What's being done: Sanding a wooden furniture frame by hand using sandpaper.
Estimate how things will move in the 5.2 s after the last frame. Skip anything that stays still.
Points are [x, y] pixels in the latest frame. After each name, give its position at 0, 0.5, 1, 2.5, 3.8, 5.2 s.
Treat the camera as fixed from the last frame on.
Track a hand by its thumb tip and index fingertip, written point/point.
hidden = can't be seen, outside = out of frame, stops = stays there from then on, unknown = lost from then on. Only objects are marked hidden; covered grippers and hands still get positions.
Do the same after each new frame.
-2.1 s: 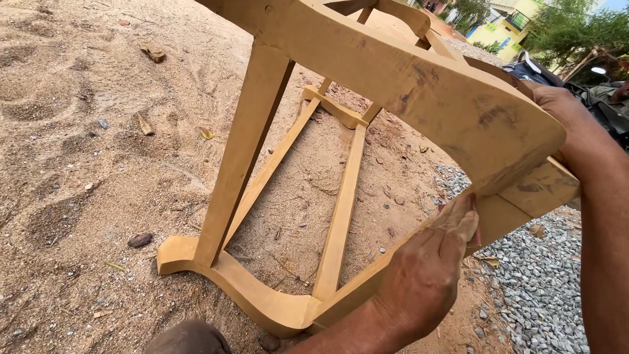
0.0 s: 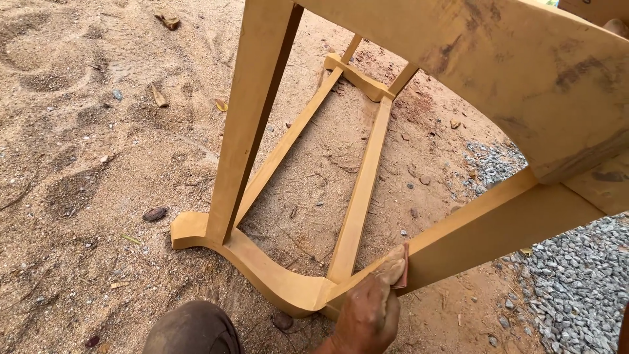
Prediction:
small folded red sandpaper piece: [402, 267] [457, 235] [531, 190] hidden hidden hidden
left hand: [400, 284]/[409, 260] [443, 258]/[452, 227] [509, 214]/[518, 173] [493, 193]/[491, 172] [491, 205]/[489, 179] [488, 204]/[494, 178]

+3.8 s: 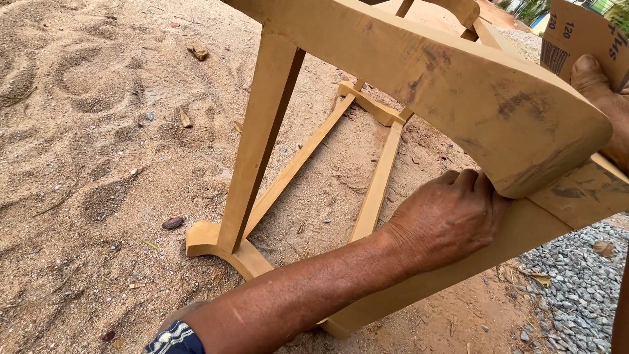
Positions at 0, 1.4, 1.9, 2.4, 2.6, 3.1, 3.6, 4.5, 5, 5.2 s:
large red sandpaper sheet with printed back: [584, 41] [583, 41] [568, 37] [551, 50] [551, 49] [560, 46] [563, 45] [572, 34] stops
left hand: [481, 216]/[480, 191] [478, 214]/[483, 190] [467, 205]/[478, 185] [477, 202]/[498, 178] [476, 206]/[501, 179] [476, 197]/[496, 180] [488, 202]/[507, 177] [485, 202]/[505, 178] [483, 205]/[507, 175] [483, 206]/[504, 177]
right hand: [579, 77]/[563, 80] [579, 58]/[572, 71] [570, 53]/[560, 73] [554, 69]/[548, 78] [556, 68]/[549, 79] [567, 67]/[560, 75] [569, 65]/[563, 69] [578, 60]/[570, 63] stops

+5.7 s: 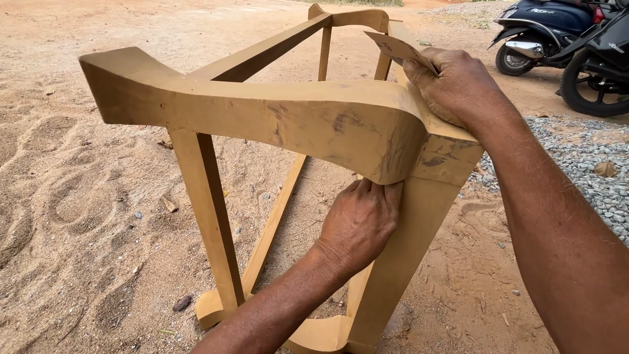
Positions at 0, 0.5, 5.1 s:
left hand: [381, 204]/[388, 181] [382, 209]/[386, 179] [335, 350]/[332, 322]

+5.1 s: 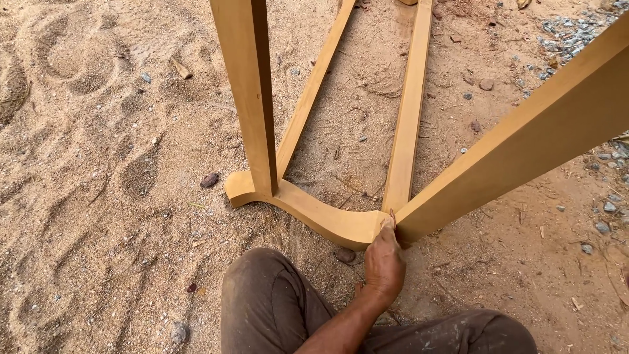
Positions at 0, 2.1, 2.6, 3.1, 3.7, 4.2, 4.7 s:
small folded red sandpaper piece: [393, 217] [445, 198] [427, 191] [400, 218] [383, 217] stops
large red sandpaper sheet with printed back: hidden hidden hidden outside [423, 175] [454, 143] [449, 143]
left hand: [385, 241]/[385, 216] [426, 228]/[428, 216] [416, 219]/[417, 201] [386, 229]/[386, 213] [378, 238]/[382, 225] [386, 233]/[384, 222] [395, 229]/[399, 211]

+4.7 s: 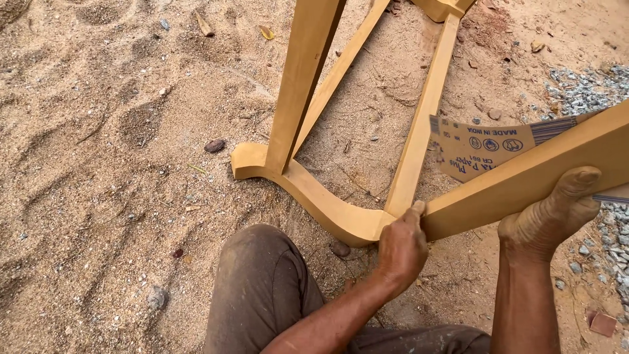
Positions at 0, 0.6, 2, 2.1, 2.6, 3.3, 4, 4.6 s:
small folded red sandpaper piece: [400, 217] [399, 220] [436, 205] [466, 187] [475, 211] [436, 216] [414, 218] [426, 218]
large red sandpaper sheet with printed back: [506, 148] [499, 148] [535, 140] [533, 135] [616, 201] [490, 264] [482, 260] [481, 259]
left hand: [412, 227]/[418, 210] [393, 235]/[397, 216] [424, 214]/[433, 193] [443, 203]/[449, 179] [445, 235]/[461, 199] [402, 227]/[409, 214] [402, 225]/[409, 213] [414, 229]/[420, 209]
right hand: [580, 179]/[573, 147] [568, 187]/[547, 163] [619, 208]/[599, 155] [611, 203]/[583, 154] [615, 214]/[568, 172] [517, 292]/[482, 273] [512, 287]/[483, 265] [508, 287]/[480, 265]

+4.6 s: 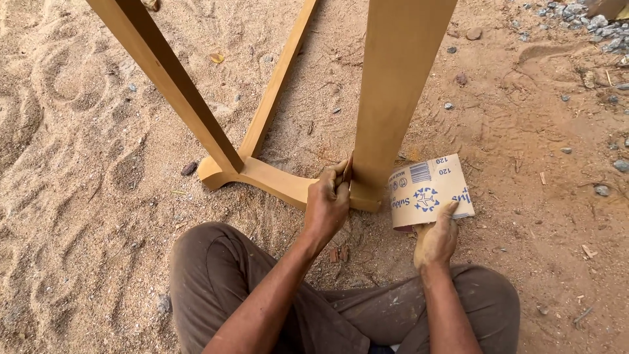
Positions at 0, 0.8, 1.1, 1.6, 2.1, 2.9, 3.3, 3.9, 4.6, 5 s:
small folded red sandpaper piece: [348, 169] [378, 147] [374, 191] [370, 202] [347, 191] [364, 254] [364, 254] [364, 254] [364, 254] hidden
large red sandpaper sheet with printed back: [429, 191] [434, 200] [443, 205] [449, 206] [396, 206] [454, 208] [367, 219] [334, 234] [419, 264] [395, 260]
left hand: [342, 184]/[344, 163] [358, 166]/[357, 135] [359, 202]/[359, 175] [355, 200]/[360, 185] [333, 194]/[334, 178] [376, 242]/[363, 222] [327, 189]/[350, 202] [318, 184]/[323, 180] [390, 294]/[399, 289] [366, 238]/[359, 212]
right hand: [457, 209]/[437, 197] [461, 215]/[443, 202] [467, 222]/[449, 211] [444, 222]/[437, 221] [379, 241]/[379, 220] [439, 233]/[446, 220] unknown

